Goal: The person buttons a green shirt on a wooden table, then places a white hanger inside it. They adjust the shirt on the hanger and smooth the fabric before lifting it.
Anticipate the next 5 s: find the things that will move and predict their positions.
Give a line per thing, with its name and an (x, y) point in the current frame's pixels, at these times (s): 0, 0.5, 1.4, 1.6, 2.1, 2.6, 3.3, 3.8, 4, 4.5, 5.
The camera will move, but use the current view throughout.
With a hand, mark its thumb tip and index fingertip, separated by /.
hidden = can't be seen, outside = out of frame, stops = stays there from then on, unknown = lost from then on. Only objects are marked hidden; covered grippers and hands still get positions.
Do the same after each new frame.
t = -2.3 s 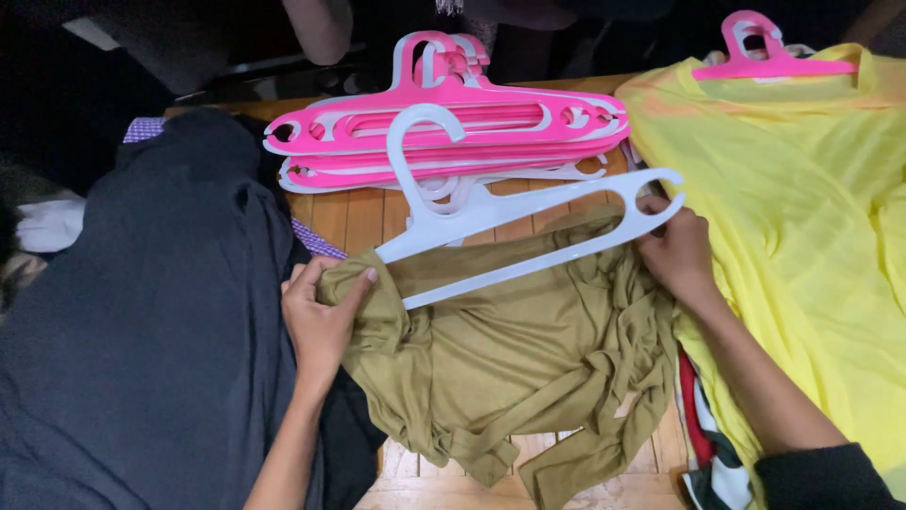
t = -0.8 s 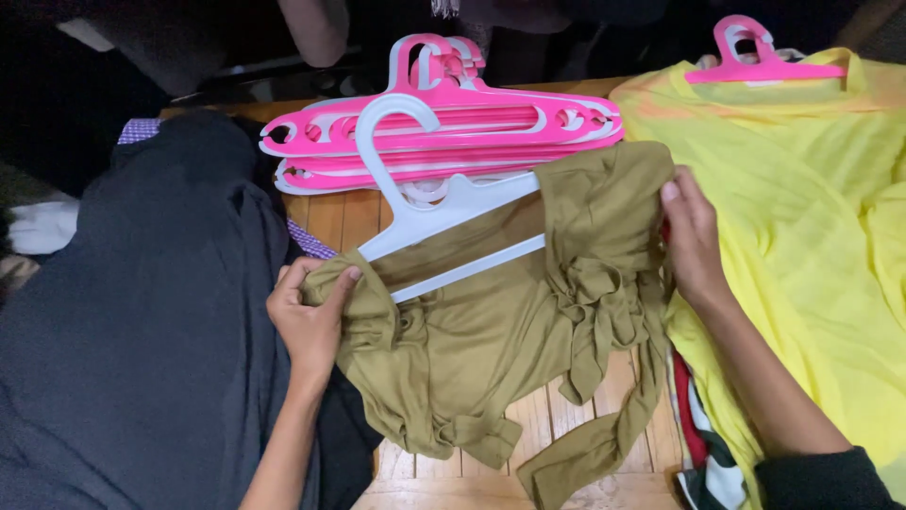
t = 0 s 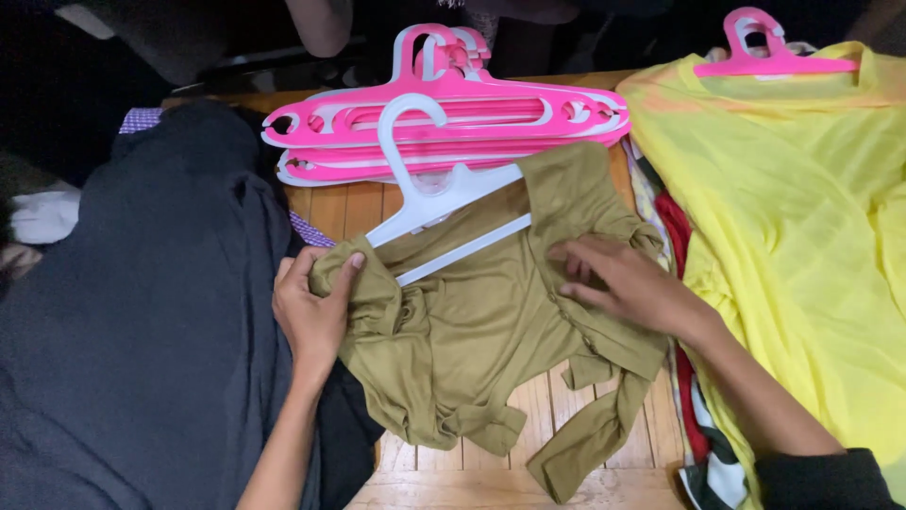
white plastic hanger: (453, 205) (471, 222) (476, 216) stops
left hand: (357, 258)/(337, 262) (371, 264)/(356, 244) (413, 295)/(400, 309) (390, 278)/(400, 287) (404, 303)/(381, 310) (370, 269)/(367, 278) (466, 355)/(461, 343) (413, 296)/(401, 288) (422, 298)/(418, 301) (487, 380)/(492, 346) (496, 372)/(509, 338)
right hand: (567, 289)/(562, 266) (571, 340)/(578, 332) (543, 304)/(544, 293) (539, 305)/(540, 300) (538, 301)/(532, 275) (537, 301)/(529, 277) (537, 305)/(532, 282) (538, 308)/(533, 285) (538, 307)/(533, 284) (543, 301)/(532, 279) (541, 294)/(527, 298)

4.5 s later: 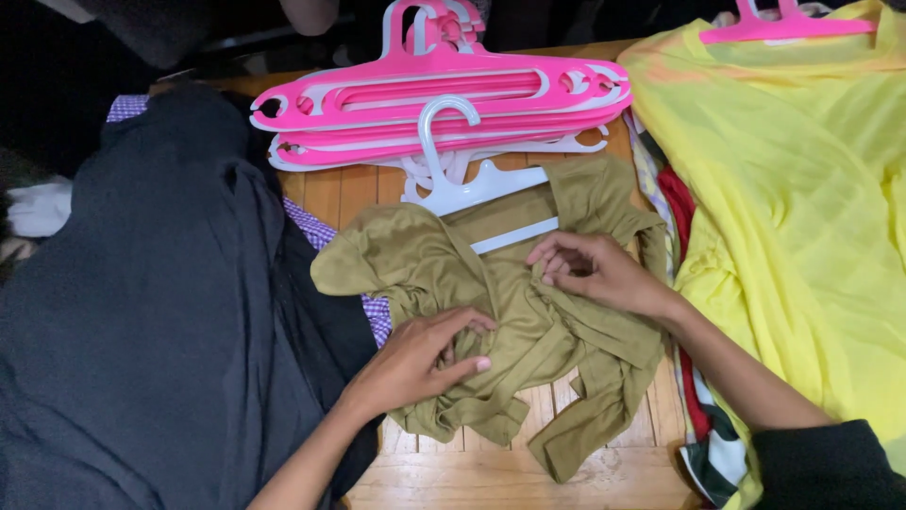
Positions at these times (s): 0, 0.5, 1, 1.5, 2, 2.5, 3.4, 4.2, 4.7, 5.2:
left hand: (486, 363)/(490, 329) (495, 355)/(508, 321) (467, 313)/(473, 283) (498, 315)/(479, 312) (504, 321)/(496, 310) (511, 295)/(501, 295) (506, 293)/(509, 289) (519, 304)/(509, 293) stops
right hand: (542, 283)/(531, 260) (540, 275)/(526, 280) (525, 303)/(525, 293) (523, 303)/(516, 290) (531, 301)/(515, 283) (527, 295)/(518, 278) (525, 298)/(521, 275) (520, 297)/(520, 283) (526, 302)/(523, 284) (527, 297)/(524, 296)

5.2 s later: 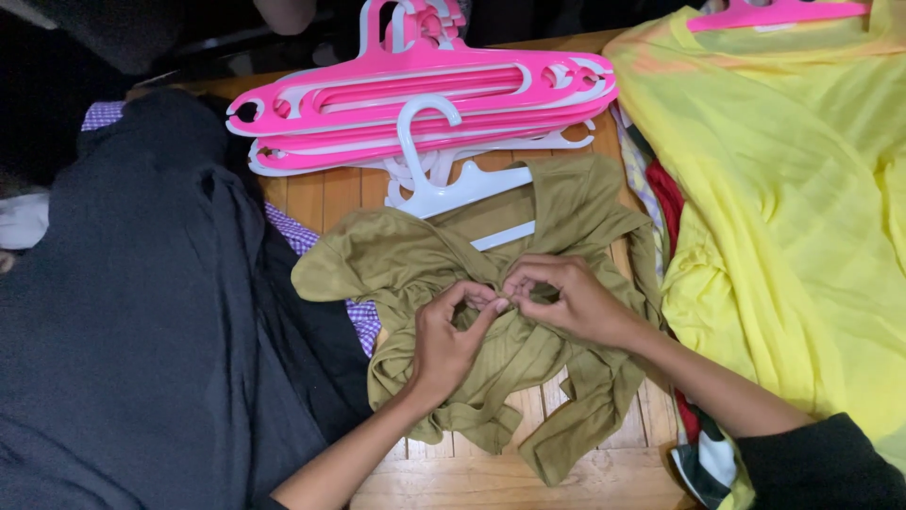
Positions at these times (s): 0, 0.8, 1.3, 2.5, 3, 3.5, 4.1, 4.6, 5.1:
left hand: (506, 301)/(496, 300) (498, 299)/(500, 292) (505, 312)/(497, 301) (471, 298)/(483, 288) (490, 297)/(491, 292) (497, 305)/(493, 287) (503, 305)/(495, 282) (501, 308)/(501, 289) (496, 308)/(498, 285)
right hand: (513, 300)/(510, 299) (529, 276)/(524, 266) (534, 264)/(525, 252) (511, 292)/(511, 279) (507, 298)/(507, 289) (507, 302)/(509, 292) stops

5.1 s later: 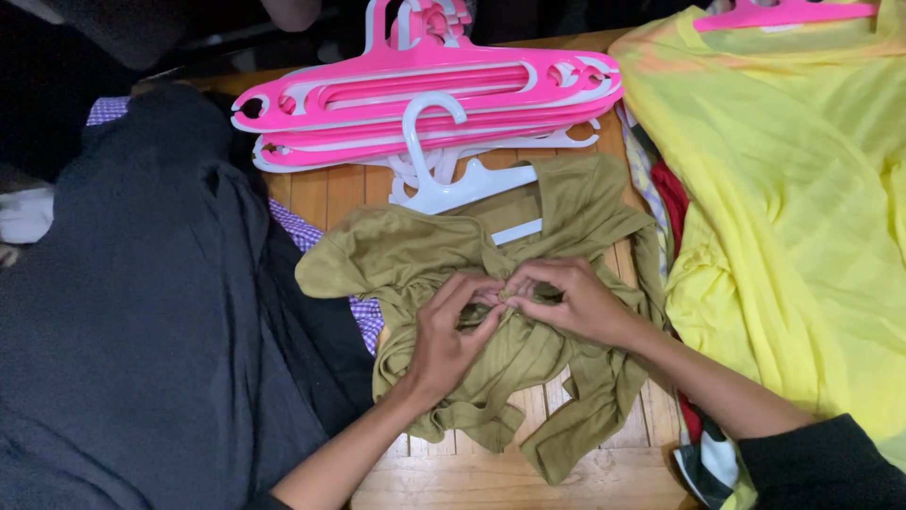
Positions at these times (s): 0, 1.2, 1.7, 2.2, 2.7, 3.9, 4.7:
left hand: (499, 307)/(502, 284) (498, 298)/(496, 290) (489, 301)/(493, 299) (506, 310)/(500, 310) (503, 306)/(505, 293) stops
right hand: (512, 303)/(511, 297) (533, 264)/(533, 262) (538, 258)/(533, 254) (530, 268)/(525, 264) (513, 304)/(513, 258) (506, 302)/(508, 291) (510, 302)/(508, 296)

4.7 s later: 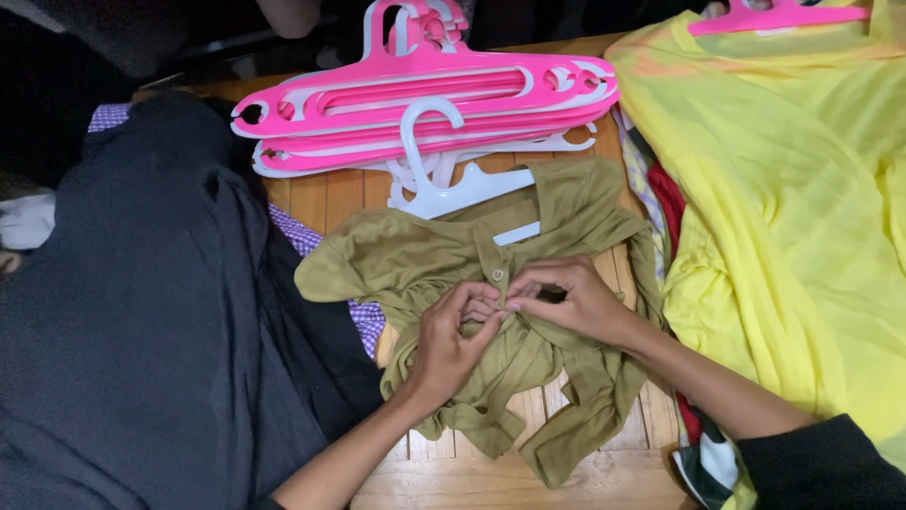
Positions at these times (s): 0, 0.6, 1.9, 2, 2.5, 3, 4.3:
olive green shirt: (508, 320) (509, 321) (510, 316) (511, 314) (511, 296) (511, 307) (521, 331)
white plastic hanger: (464, 197) (464, 197) (464, 197) (464, 197) (464, 197) (464, 197) (494, 223)
left hand: (503, 314)/(496, 294) (503, 316)/(494, 298) (500, 308)/(498, 298) (503, 312)/(499, 300) (452, 313)/(460, 309) (515, 356)/(526, 348) (384, 243)/(370, 246)
right hand: (507, 304)/(506, 298) (511, 306)/(509, 306) (525, 278)/(523, 275) (537, 264)/(535, 258) (581, 211)/(578, 212) (558, 228)/(555, 237) (600, 183)/(595, 190)

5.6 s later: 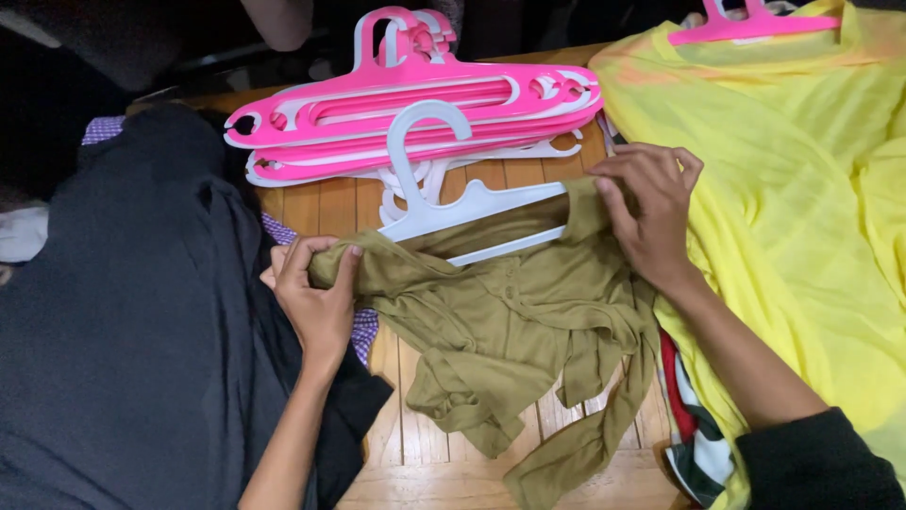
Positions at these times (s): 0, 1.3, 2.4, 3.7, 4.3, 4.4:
olive green shirt: (512, 319) (511, 311) (511, 311) (512, 312) (504, 272) (484, 267)
white plastic hanger: (470, 217) (503, 202) (498, 207) (496, 230) (409, 165) (385, 156)
left hand: (356, 250)/(340, 251) (304, 244)/(321, 236) (359, 249)/(369, 246) (392, 264)/(385, 257) (306, 241)/(296, 247) (292, 238)/(280, 246)
right hand: (597, 176)/(593, 175) (597, 189)/(615, 181) (586, 195)/(608, 185) (588, 200)/(607, 188) (580, 202)/(581, 210) (557, 255)/(561, 251)

